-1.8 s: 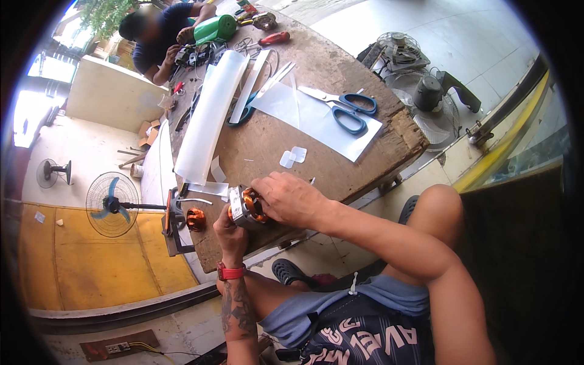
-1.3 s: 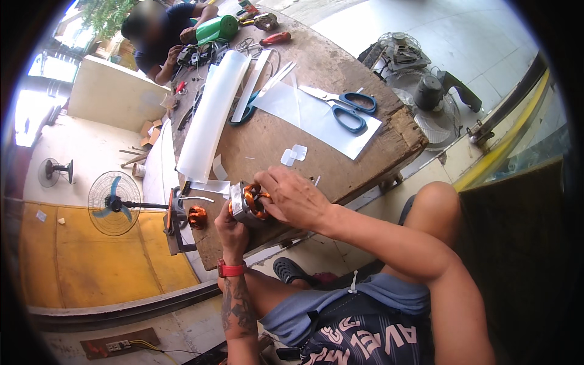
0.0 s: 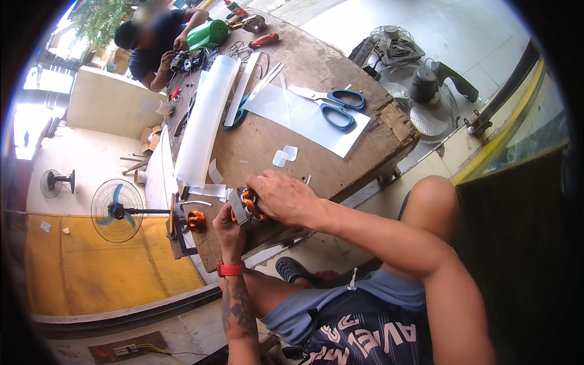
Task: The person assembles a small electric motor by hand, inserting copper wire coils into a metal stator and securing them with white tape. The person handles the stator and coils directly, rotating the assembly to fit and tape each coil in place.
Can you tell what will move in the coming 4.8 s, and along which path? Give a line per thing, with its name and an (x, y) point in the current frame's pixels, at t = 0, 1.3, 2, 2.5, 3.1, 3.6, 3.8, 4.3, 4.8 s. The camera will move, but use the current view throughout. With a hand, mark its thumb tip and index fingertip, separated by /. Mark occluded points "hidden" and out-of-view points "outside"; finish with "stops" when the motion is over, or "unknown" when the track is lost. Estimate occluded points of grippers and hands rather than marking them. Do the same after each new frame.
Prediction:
metal stator with copper coils: (245, 206) (248, 204) (242, 197) (239, 195) (235, 209) (238, 195) (236, 195) (243, 194) (243, 192)
left hand: (246, 211)/(242, 198) (265, 230)/(248, 212) (255, 206)/(234, 181) (219, 185)/(233, 184) (224, 206)/(234, 182) (218, 190)/(227, 180) (255, 224)/(231, 205) (254, 217)/(236, 197) (254, 216)/(240, 201)
right hand: (260, 198)/(256, 186) (282, 214)/(268, 201) (276, 223)/(268, 185) (257, 210)/(259, 184) (278, 198)/(280, 185) (276, 205)/(269, 196) (272, 198)/(257, 189) (276, 198)/(265, 193) (281, 207)/(262, 201)

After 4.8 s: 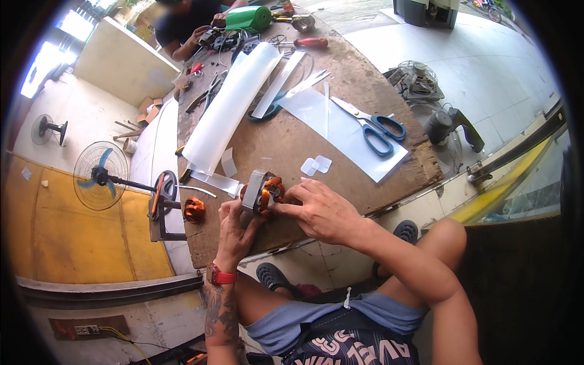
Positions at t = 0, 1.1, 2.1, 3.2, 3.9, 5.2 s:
small folded white insulation piece: hidden (271, 274) (276, 257) (273, 260) (280, 196) hidden
left hand: (260, 219)/(249, 199) (266, 275)/(268, 266) (278, 266)/(268, 253) (267, 269)/(265, 259) (272, 225)/(251, 192) (263, 226)/(254, 194)
right hand: (297, 215)/(277, 205) (295, 279)/(276, 276) (286, 259)/(278, 248) (278, 263)/(275, 256) (286, 200)/(286, 191) (291, 229)/(274, 207)

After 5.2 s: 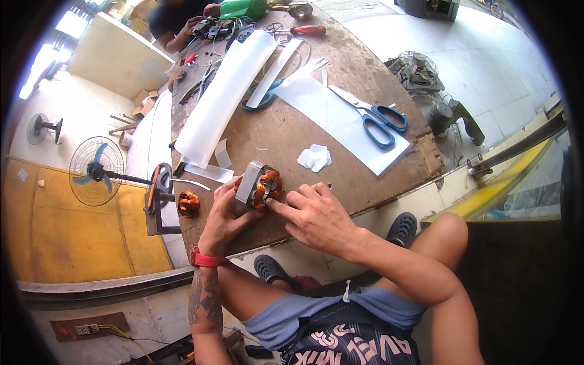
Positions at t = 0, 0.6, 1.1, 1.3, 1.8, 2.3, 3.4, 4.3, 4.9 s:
left hand: (259, 219)/(249, 187) (261, 221)/(254, 190) (262, 221)/(253, 189) (261, 218)/(254, 189) (262, 217)/(256, 191) (263, 218)/(257, 191) (264, 219)/(257, 187) (261, 219)/(254, 191) (248, 217)/(238, 182)
right hand: (288, 223)/(270, 201) (290, 223)/(273, 201) (284, 212)/(278, 200) (293, 212)/(285, 197) (293, 207)/(282, 198) (289, 209)/(285, 205) (290, 206)/(285, 201) (280, 199)/(273, 195) (271, 192)/(265, 189)

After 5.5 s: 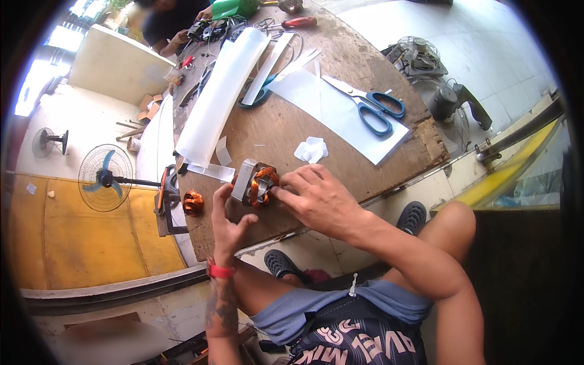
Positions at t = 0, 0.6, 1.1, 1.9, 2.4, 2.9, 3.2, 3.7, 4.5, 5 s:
metal stator with copper coils: (254, 183) (251, 182) (255, 187) (264, 182) (262, 186) (250, 181) (259, 183) (258, 196) (246, 205) (249, 214)
left hand: (260, 216)/(229, 180) (260, 201)/(241, 176) (252, 197)/(238, 175) (251, 177)/(264, 165) (238, 180)/(256, 165) (220, 193)/(241, 169) (237, 186)/(252, 167) (240, 182)/(254, 176) (201, 202)/(248, 167) (210, 193)/(264, 179)
right hand: (289, 199)/(281, 190) (270, 199)/(252, 156) (270, 192)/(258, 161) (265, 179)/(266, 162) (262, 173)/(268, 166) (262, 196)/(273, 166) (269, 186)/(272, 163) (265, 193)/(267, 177) (254, 195)/(241, 175) (253, 208)/(230, 195)

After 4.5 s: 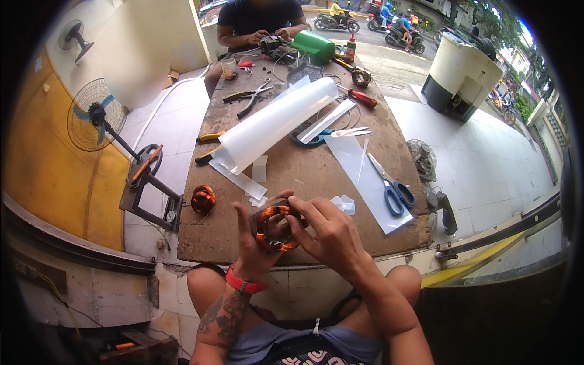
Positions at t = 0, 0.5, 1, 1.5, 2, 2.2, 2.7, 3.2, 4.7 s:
metal stator with copper coils: (276, 226) (276, 236) (273, 232) (273, 232) (263, 238) (260, 234) (252, 230) (250, 228) (256, 222)
left hand: (227, 203)/(285, 194) (243, 199)/(293, 211) (233, 196)/(290, 204) (234, 200)/(285, 204) (226, 202)/(276, 202) (222, 205)/(271, 201) (219, 204)/(262, 196) (215, 203)/(257, 191) (220, 207)/(254, 191)
right hand: (293, 221)/(293, 199) (286, 232)/(278, 212) (294, 263)/(284, 250) (290, 259)/(283, 247) (298, 247)/(290, 199) (294, 246)/(282, 219) (293, 237)/(290, 223) (292, 250)/(295, 241) (260, 258)/(262, 240)

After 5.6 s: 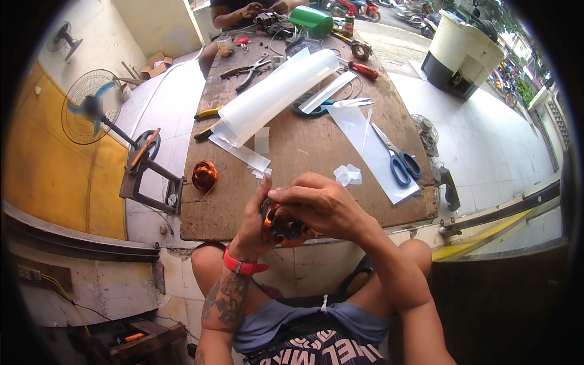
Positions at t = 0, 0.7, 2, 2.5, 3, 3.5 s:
metal stator with copper coils: (287, 224) (266, 189) (280, 191) (286, 183) stops
left hand: (256, 176)/(297, 191) (235, 198)/(254, 158) (279, 189)/(272, 175) (296, 183)/(282, 167) (291, 186)/(283, 167) (281, 184)/(274, 165)
right hand: (284, 212)/(275, 195) (281, 234)/(285, 228) (354, 191)/(355, 179) (337, 183)/(335, 171) (332, 182)/(333, 165) (334, 202)/(336, 194)

